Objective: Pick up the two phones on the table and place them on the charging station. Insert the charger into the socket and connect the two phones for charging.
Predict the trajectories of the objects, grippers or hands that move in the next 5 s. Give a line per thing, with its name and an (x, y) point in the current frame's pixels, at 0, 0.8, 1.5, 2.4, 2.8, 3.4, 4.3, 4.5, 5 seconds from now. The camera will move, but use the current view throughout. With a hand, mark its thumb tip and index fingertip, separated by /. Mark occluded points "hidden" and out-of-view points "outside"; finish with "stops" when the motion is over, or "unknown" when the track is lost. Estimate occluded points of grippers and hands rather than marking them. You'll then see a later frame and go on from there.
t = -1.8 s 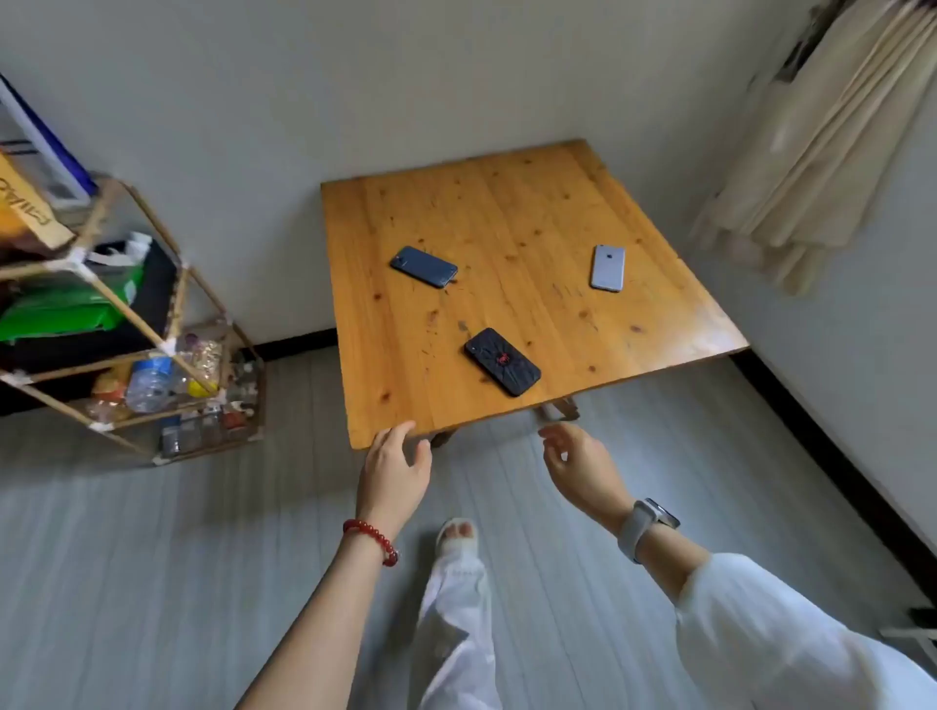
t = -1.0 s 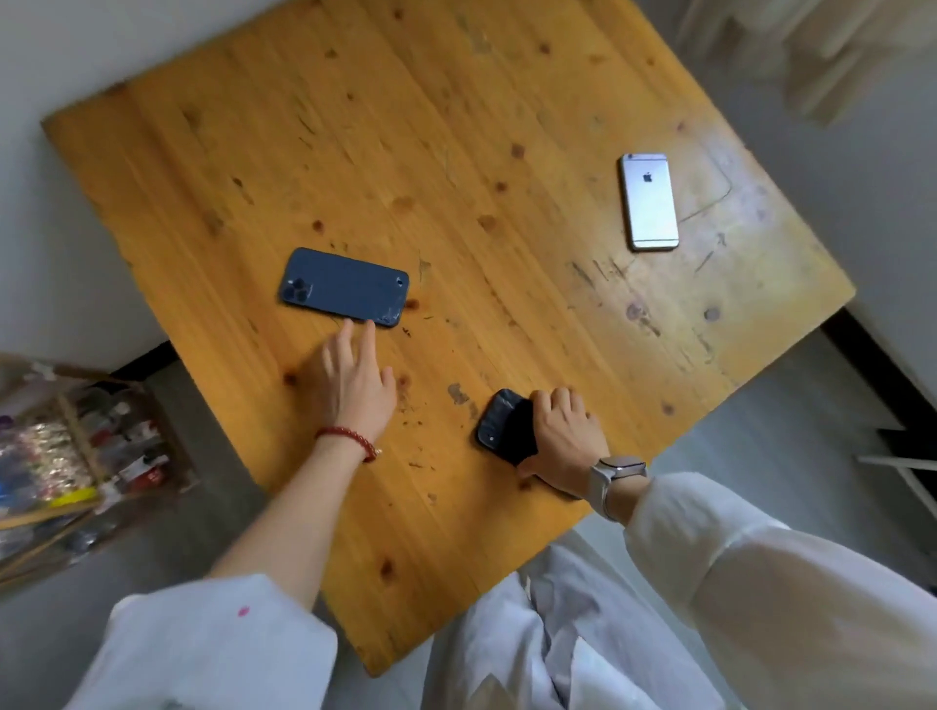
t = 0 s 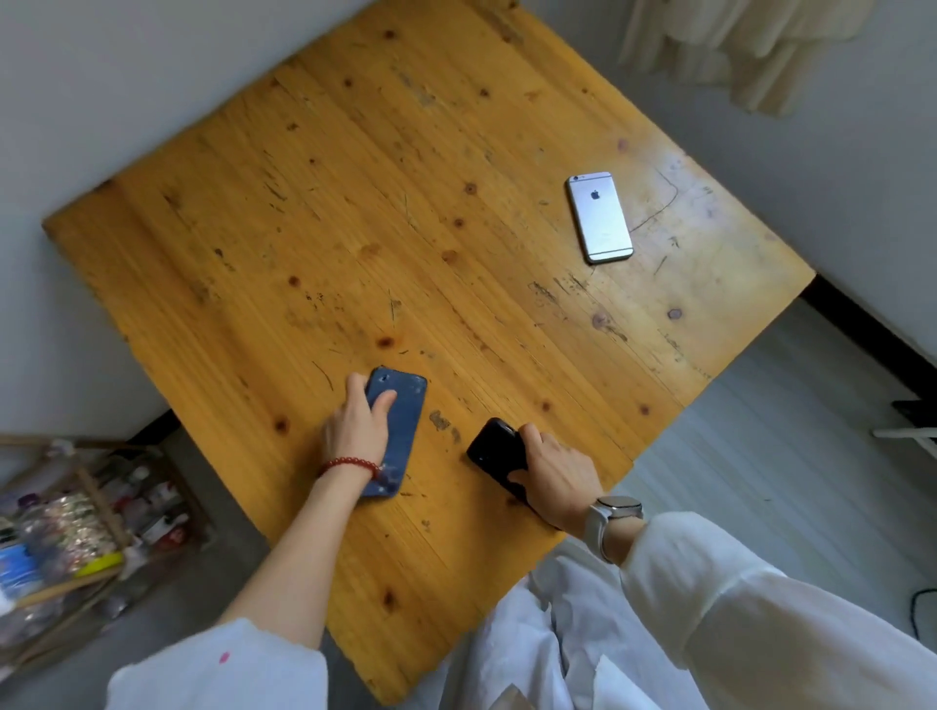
blue phone: (389, 432) outside outside hidden hidden hidden outside hidden hidden
black phone with spider case: (515, 466) outside outside hidden hidden hidden outside outside outside
left hand: (389, 387)/(371, 394) outside outside unknown
right hand: (512, 463)/(524, 440) outside outside unknown

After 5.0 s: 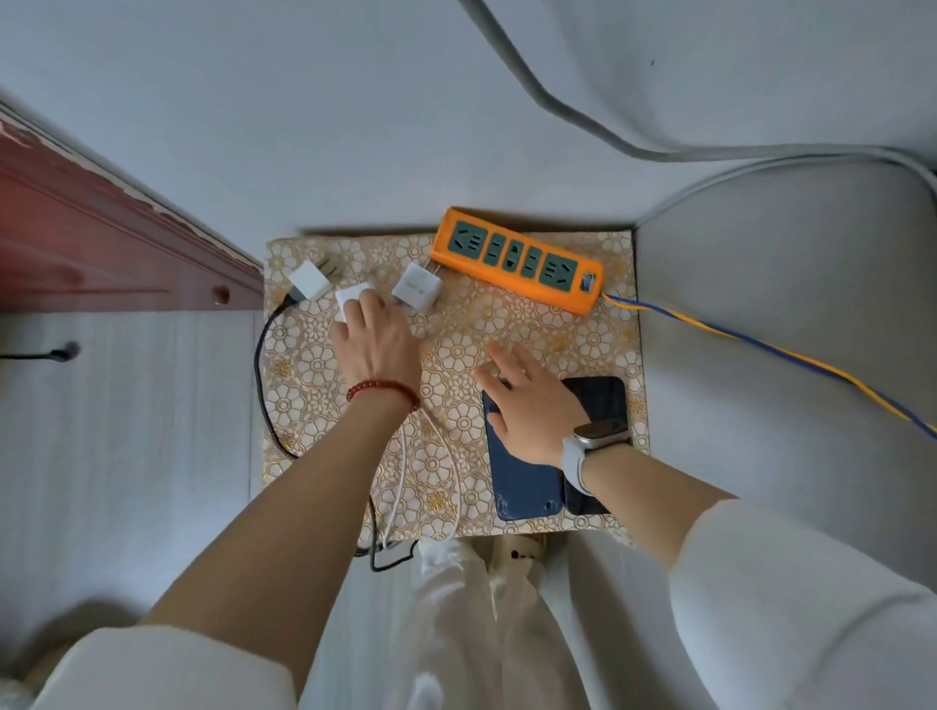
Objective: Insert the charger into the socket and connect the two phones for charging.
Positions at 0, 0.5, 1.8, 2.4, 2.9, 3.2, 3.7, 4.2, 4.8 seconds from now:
plain white charger with white cable: (417, 287) (464, 347) (560, 261) stops
left hand: (396, 330)/(388, 315) (446, 344)/(439, 352) (377, 279)/(393, 279) (427, 322)/(441, 332) (446, 342)/(465, 347) (522, 569)/(552, 539) (308, 499)/(331, 491) (510, 630)/(524, 626) (461, 633)/(466, 615)
right hand: (492, 406)/(478, 361) (455, 378)/(460, 318) (547, 280)/(561, 238) (549, 287)/(571, 236) (461, 543)/(458, 558) (578, 396)/(573, 415) (555, 638)/(555, 667) (621, 593)/(609, 591) (780, 451)/(801, 477)

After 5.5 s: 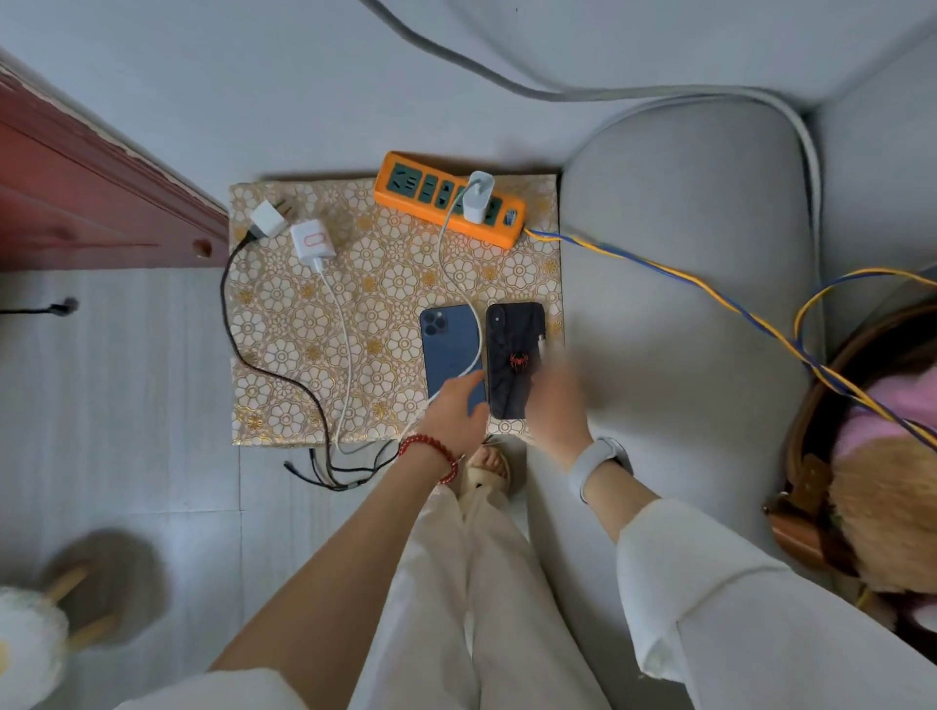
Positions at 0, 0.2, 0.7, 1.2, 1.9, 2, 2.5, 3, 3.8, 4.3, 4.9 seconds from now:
black phone with spider case: (515, 360) (517, 359) (517, 358) (518, 356) (474, 355) (469, 351) (470, 350) (489, 375) (533, 370) stops
white charger with pink label and white cable: (312, 240) (312, 240) (312, 240) (312, 240) (312, 240) (312, 240) (312, 240) (312, 240) (312, 240) (312, 240) (327, 265)
left hand: (483, 401)/(480, 368) (494, 391)/(499, 355) (501, 388)/(493, 353) (500, 383)/(482, 360) (459, 370)/(462, 357) (453, 364)/(458, 354) (455, 369)/(458, 357) (473, 392)/(469, 378) (467, 374)/(473, 366) (381, 402)/(374, 370) (337, 355)/(348, 340)
right hand: (546, 373)/(533, 376) (546, 383)/(534, 379) (554, 373)/(541, 369) (551, 367)/(535, 361) (526, 416)/(517, 435) (515, 418)/(508, 440) (511, 411)/(497, 442) (517, 437)/(509, 471) (537, 426)/(526, 378) (509, 421)/(490, 403) (419, 336)/(409, 345)

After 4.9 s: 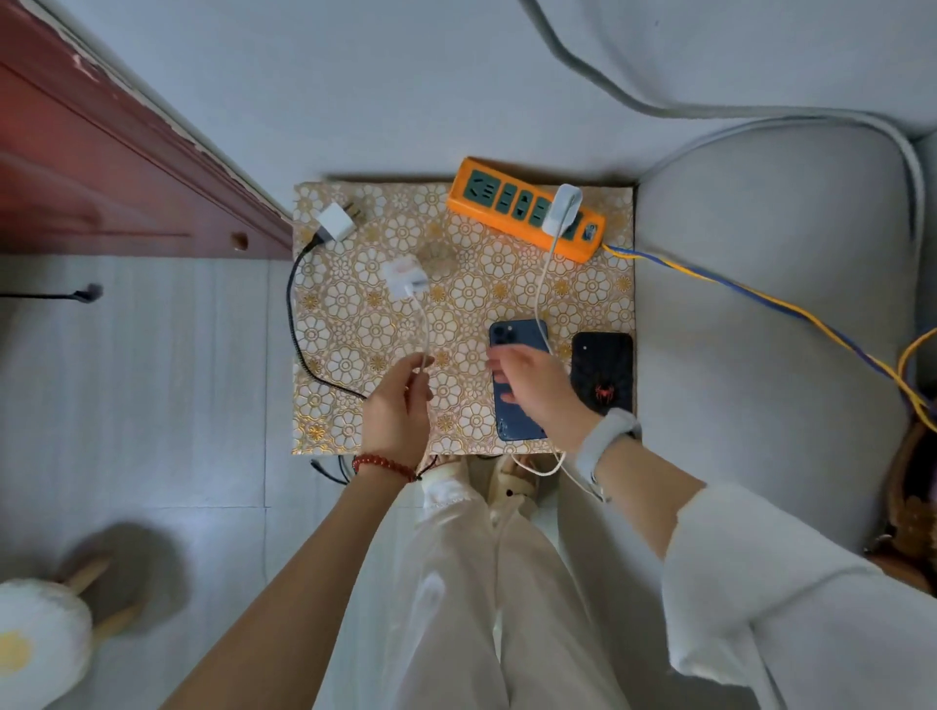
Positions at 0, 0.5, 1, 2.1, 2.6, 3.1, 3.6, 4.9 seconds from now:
white charger with pink label and white cable: (404, 275) (446, 278) (522, 189) (526, 240) (537, 244) (538, 240) (539, 245) (517, 241)
orange power strip: (526, 209) (526, 209) (526, 209) (530, 258) stops
left hand: (417, 371)/(426, 355) (417, 411)/(422, 415) (397, 303)/(403, 303) (443, 304)/(448, 303) (410, 304)/(413, 300) (401, 299)/(405, 298) (400, 299)/(403, 295) (389, 320)/(385, 354)
right hand: (500, 354)/(484, 361) (460, 287)/(457, 294) (555, 178)/(552, 187) (565, 246)/(566, 233) (559, 251)/(572, 239) (563, 237)/(579, 227) (565, 240)/(573, 242) (531, 233)/(547, 248)

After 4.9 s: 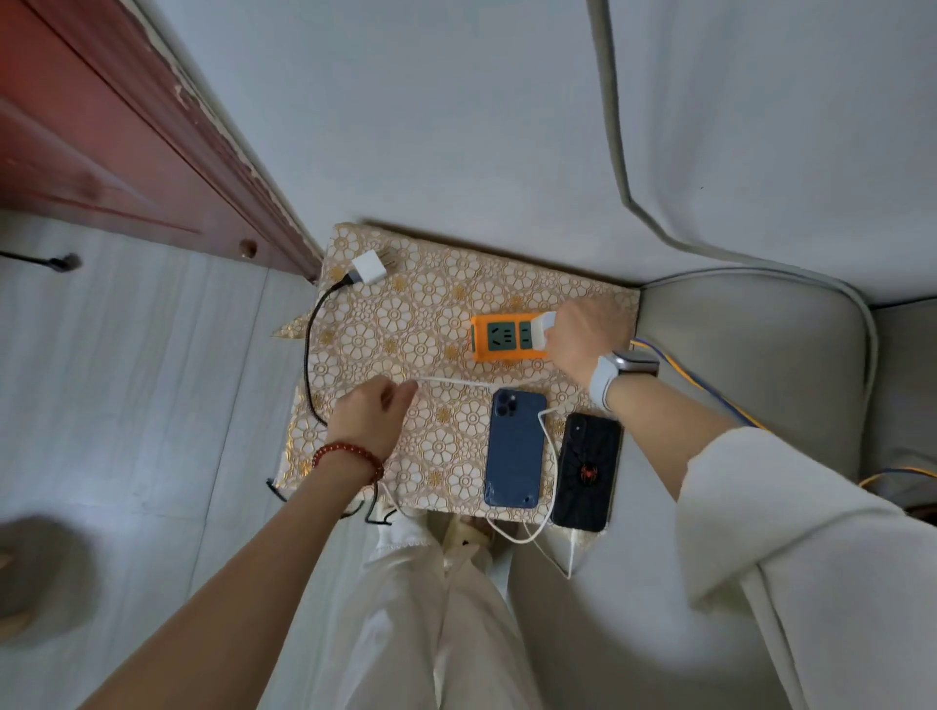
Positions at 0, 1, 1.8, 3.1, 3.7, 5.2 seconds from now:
left hand: (411, 377)/(399, 408) (460, 493)/(481, 505) (396, 517)/(427, 500) (348, 511)/(367, 491) (476, 585)/(476, 567) (492, 488)/(486, 454)
right hand: (555, 321)/(568, 339) (507, 513)/(483, 508) (568, 582)/(581, 620) (641, 548)/(657, 587) (665, 525)/(656, 529) (547, 491)/(536, 504)

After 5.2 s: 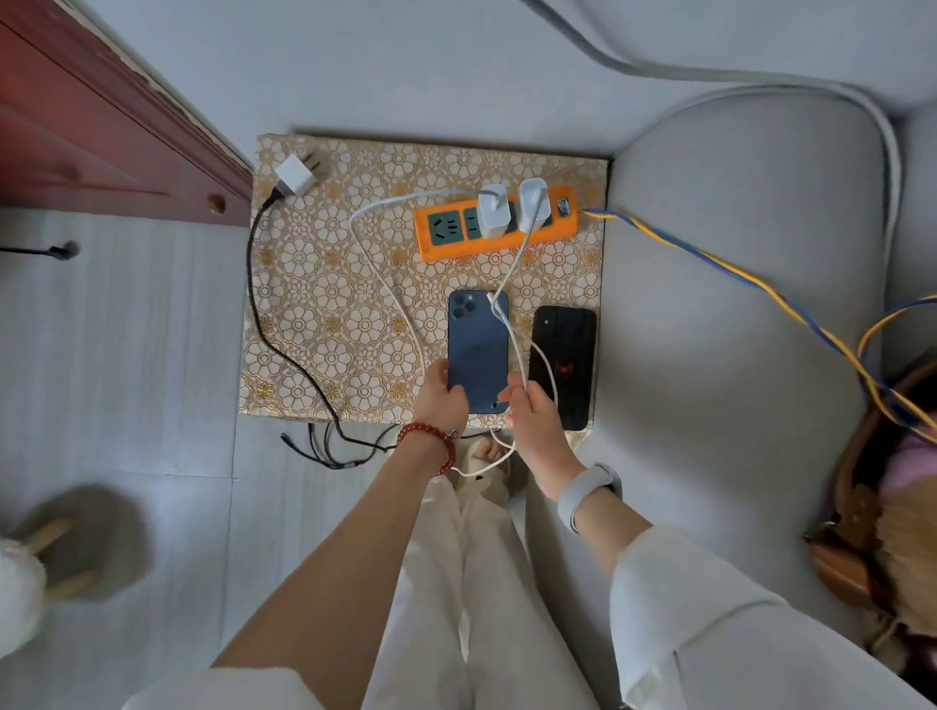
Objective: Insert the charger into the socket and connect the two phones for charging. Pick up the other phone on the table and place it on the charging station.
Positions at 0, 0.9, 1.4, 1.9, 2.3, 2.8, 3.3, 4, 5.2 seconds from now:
blue phone: (477, 351) (402, 356) (384, 333) (391, 323) (397, 324) (448, 372) (483, 379) (486, 387) (486, 387)
left hand: (453, 390)/(449, 360) (397, 384)/(393, 380) (376, 361)/(366, 366) (383, 350)/(372, 360) (393, 357)/(384, 355) (437, 403)/(433, 390) (455, 391)/(457, 395) (419, 214)/(417, 225) unknown
right hand: (514, 388)/(498, 400) (499, 404)/(476, 406) (451, 415)/(434, 442) (446, 401)/(441, 438) (451, 396)/(449, 444) (468, 450)/(471, 500) (536, 373)/(524, 373) (547, 199)/(535, 199) unknown

